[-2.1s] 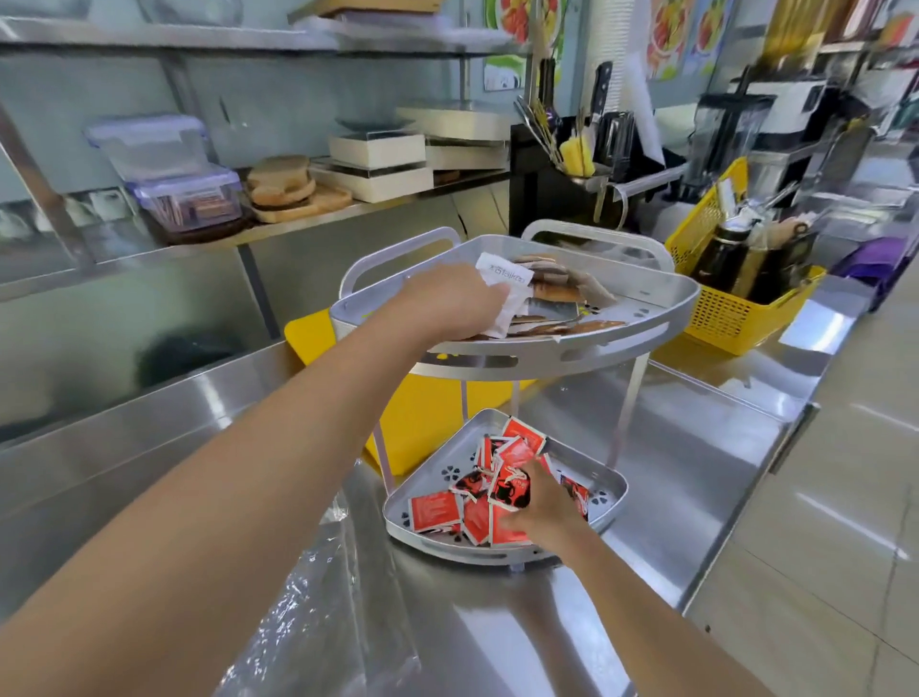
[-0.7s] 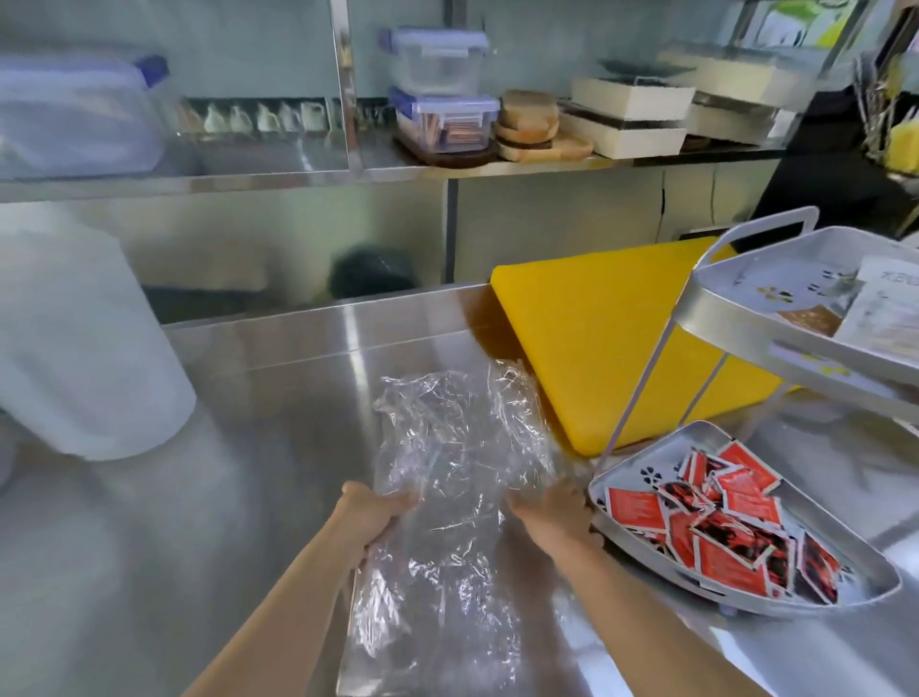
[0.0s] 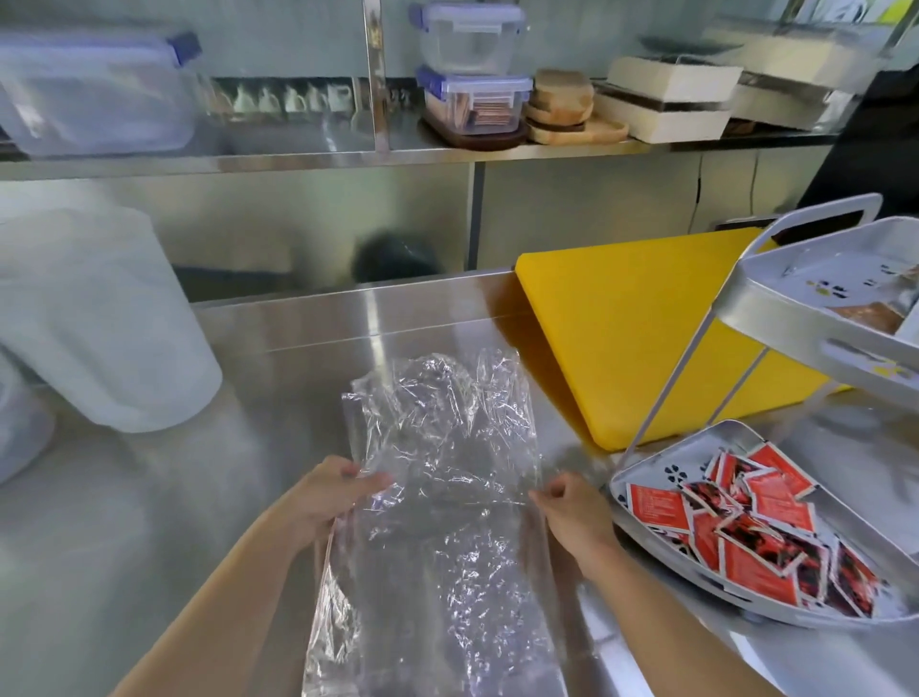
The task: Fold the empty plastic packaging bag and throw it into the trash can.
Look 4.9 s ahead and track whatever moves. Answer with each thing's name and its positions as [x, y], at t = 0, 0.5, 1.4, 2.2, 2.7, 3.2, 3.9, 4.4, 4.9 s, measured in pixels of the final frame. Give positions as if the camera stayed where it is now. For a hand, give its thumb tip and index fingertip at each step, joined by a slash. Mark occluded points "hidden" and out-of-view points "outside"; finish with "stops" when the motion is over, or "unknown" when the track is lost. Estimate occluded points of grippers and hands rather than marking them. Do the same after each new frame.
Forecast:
clear plastic packaging bag: [442, 535] [451, 517] [464, 520] [465, 518] [464, 518] [455, 518] [452, 500] [453, 502] [486, 623]
left hand: [400, 472]/[361, 484] [407, 468]/[393, 474] [390, 470]/[370, 492] [351, 389]/[352, 405] [391, 444]/[378, 444] [345, 429]/[350, 437] [374, 494]/[367, 494] [353, 495]/[363, 534] [295, 564]/[303, 592]
right hand: [528, 487]/[541, 497] [505, 452]/[527, 445] [524, 445]/[540, 440] [522, 469]/[532, 460] [518, 463]/[519, 453] [517, 463]/[518, 452] [519, 447]/[521, 441] [522, 436]/[520, 426] [584, 488]/[580, 516]

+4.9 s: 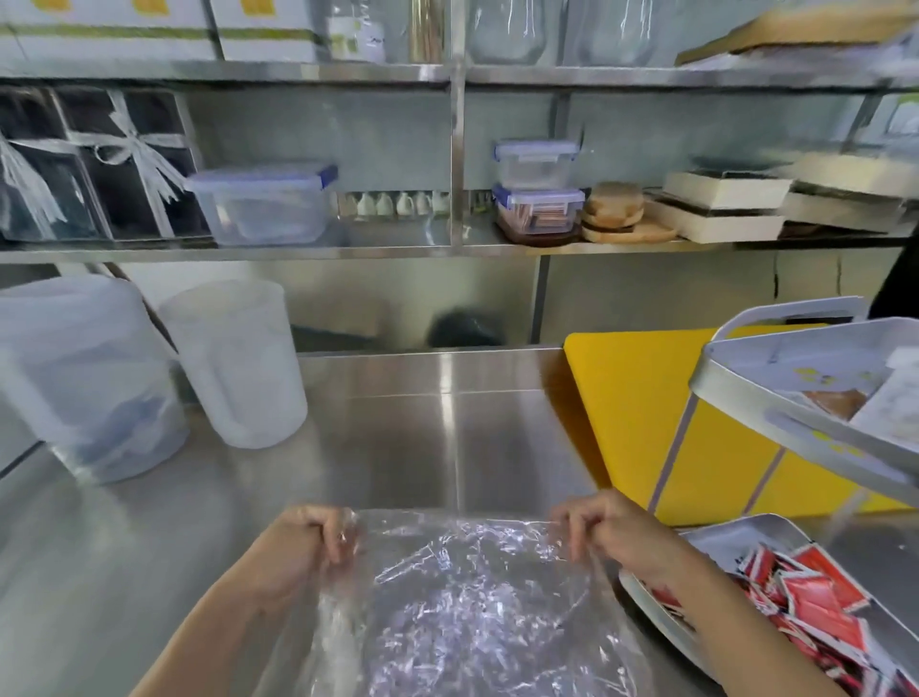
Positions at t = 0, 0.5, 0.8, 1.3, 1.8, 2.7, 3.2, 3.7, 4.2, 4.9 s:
clear plastic packaging bag: [467, 625] [454, 635] [480, 550] [478, 551] [453, 570] outside outside outside outside outside
left hand: [330, 555]/[331, 568] [406, 518]/[433, 554] [356, 432]/[404, 460] [444, 563]/[433, 584] [387, 565]/[394, 553] [451, 651]/[428, 644] [451, 637]/[461, 596] outside/[472, 655] outside outside
right hand: [588, 543]/[572, 561] [511, 630]/[487, 611] [533, 536]/[542, 525] [514, 537]/[522, 518] [518, 575]/[524, 567] [463, 609]/[440, 519] outside/[508, 574] outside/[511, 685] outside outside

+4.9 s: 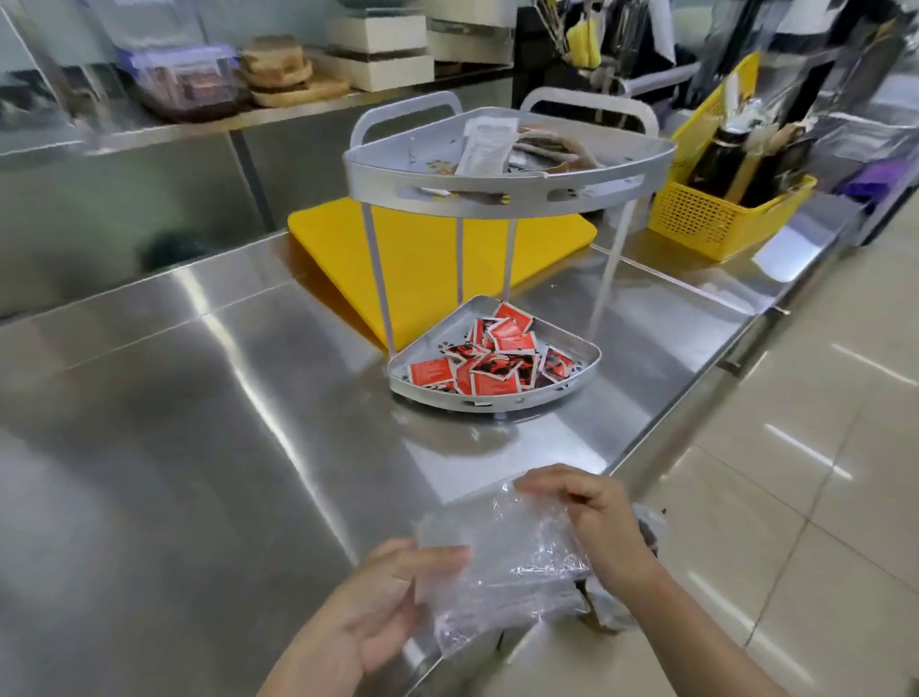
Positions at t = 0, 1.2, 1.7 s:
clear plastic packaging bag: [503, 560] [644, 543] [613, 573]
left hand: [478, 583]/[478, 553] [647, 578]/[640, 556] [602, 578]/[599, 572]
right hand: [562, 512]/[518, 491] [678, 564]/[661, 533] [622, 579]/[621, 574]

